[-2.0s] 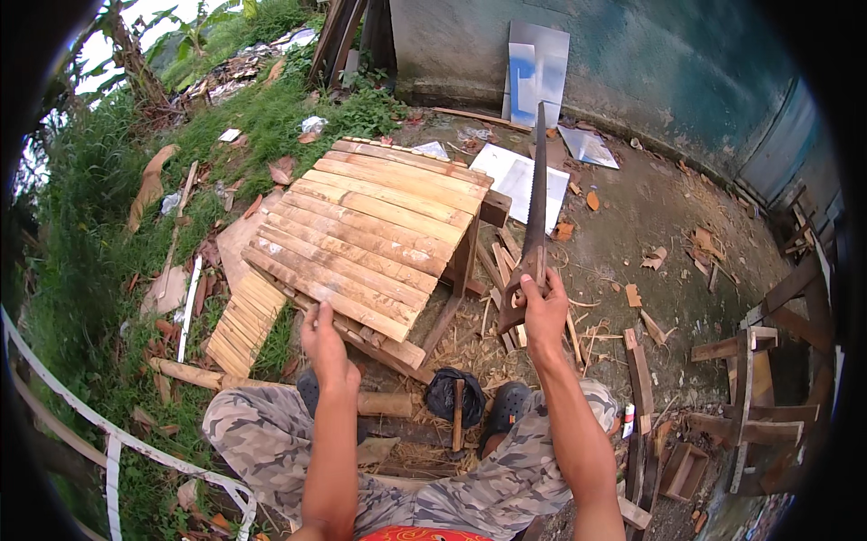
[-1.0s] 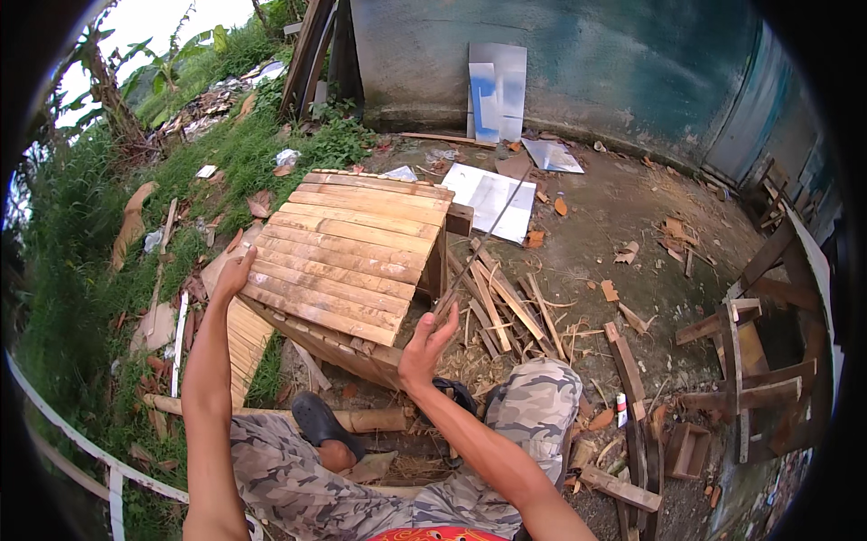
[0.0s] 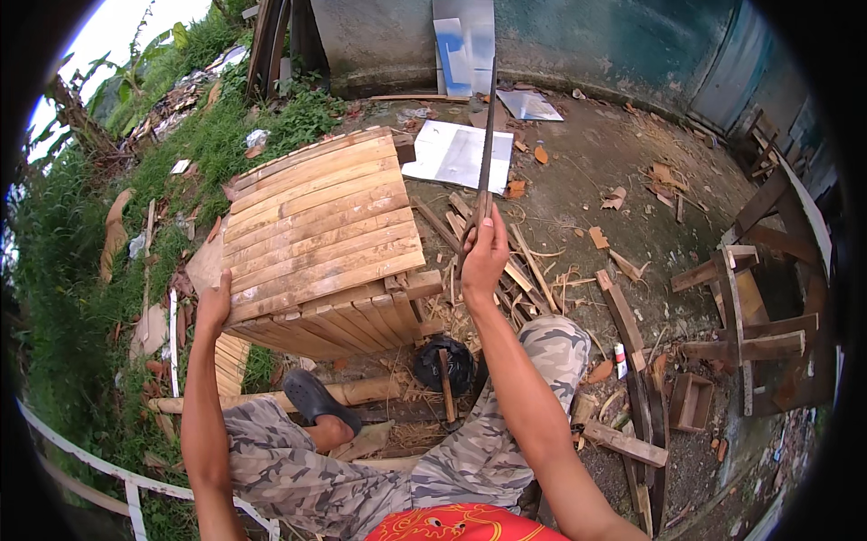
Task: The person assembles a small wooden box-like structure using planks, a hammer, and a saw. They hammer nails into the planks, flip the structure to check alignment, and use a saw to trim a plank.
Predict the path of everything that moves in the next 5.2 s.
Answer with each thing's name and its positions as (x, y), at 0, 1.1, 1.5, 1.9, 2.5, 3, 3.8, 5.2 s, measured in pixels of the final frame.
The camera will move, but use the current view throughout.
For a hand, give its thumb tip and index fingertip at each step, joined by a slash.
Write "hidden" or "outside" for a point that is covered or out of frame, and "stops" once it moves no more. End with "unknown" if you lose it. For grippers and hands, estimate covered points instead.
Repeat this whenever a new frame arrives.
hand saw with wooden handle: (484, 183) (436, 253) (434, 238) (462, 230) (439, 283) (435, 272) (435, 275) (593, 268)
left hand: (227, 269)/(226, 293) (225, 276)/(217, 303) (223, 278)/(219, 302) (224, 278)/(218, 303) (224, 279)/(216, 302) (221, 279)/(216, 302) (276, 239)/(252, 222) (512, 255)/(507, 252)
right hand: (488, 223)/(488, 207) (447, 268)/(445, 253) (443, 280)/(452, 261) (468, 275)/(475, 257) (450, 337)/(458, 313) (444, 322)/(450, 298) (440, 317)/(448, 296) (597, 298)/(603, 286)

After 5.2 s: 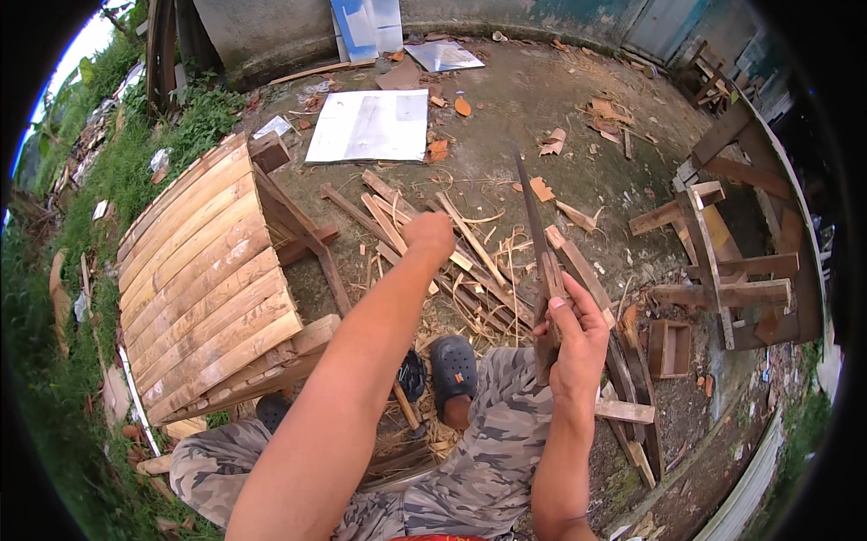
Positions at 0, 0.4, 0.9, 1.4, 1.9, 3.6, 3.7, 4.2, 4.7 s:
hand saw with wooden handle: (543, 257) (554, 262) (553, 258) (507, 252) (433, 260) (441, 281) (436, 278) (428, 270) (388, 284)
long pale wooden slat: (386, 225) (395, 240) (415, 241) (350, 241) (310, 265) (295, 245) (297, 242) stops
left hand: (439, 239)/(434, 235) (428, 282)/(416, 292) (445, 283)/(429, 286) (397, 346)/(372, 318) (361, 369)/(335, 340) (331, 328)/(311, 319) (332, 327)/(312, 318) (341, 318)/(323, 306) (337, 320)/(316, 307)
right hand: (553, 298)/(559, 275) (580, 305)/(579, 284) (579, 303)/(577, 277) (524, 295)/(524, 267) (452, 307)/(455, 276) (449, 322)/(451, 288) (447, 322)/(451, 288) (449, 320)/(451, 286) (388, 348)/(375, 323)

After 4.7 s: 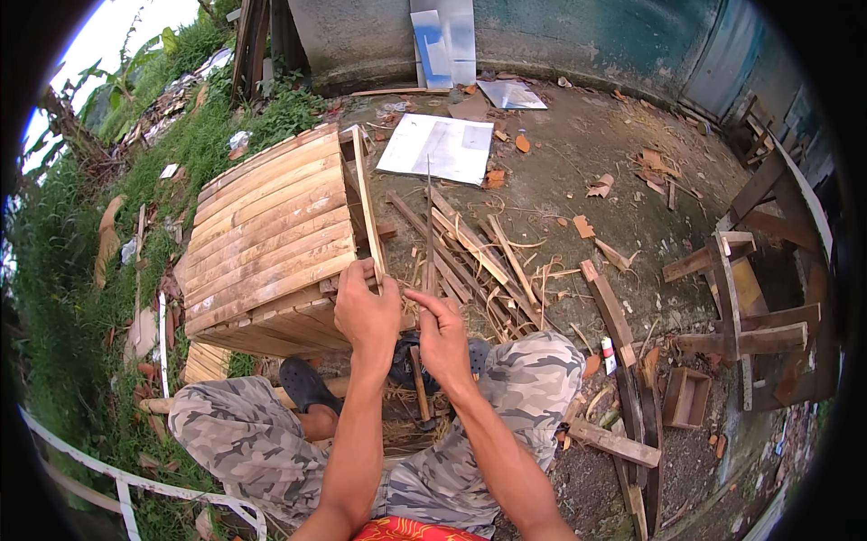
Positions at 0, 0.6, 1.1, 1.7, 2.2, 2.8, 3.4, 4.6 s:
hand saw with wooden handle: (431, 257) (368, 244) (474, 285) (459, 299) (523, 319) (506, 293) stops
long pale wooden slat: (367, 206) (374, 210) (452, 256) (462, 300) (429, 310) (465, 295) (467, 262) (460, 265)
left hand: (384, 277)/(369, 264) (398, 281)/(380, 270) (447, 337)/(438, 318) (399, 335)/(408, 330) (358, 338)/(369, 334) (353, 325)/(369, 327) (328, 311)/(315, 302) (358, 304)/(360, 289)
right hand: (420, 311)/(414, 290) (386, 329)/(390, 303) (471, 323)/(478, 303) (461, 349)/(470, 323) (493, 361)/(500, 357) (446, 313)/(436, 314) (434, 263)/(427, 268) (433, 274)/(447, 288)

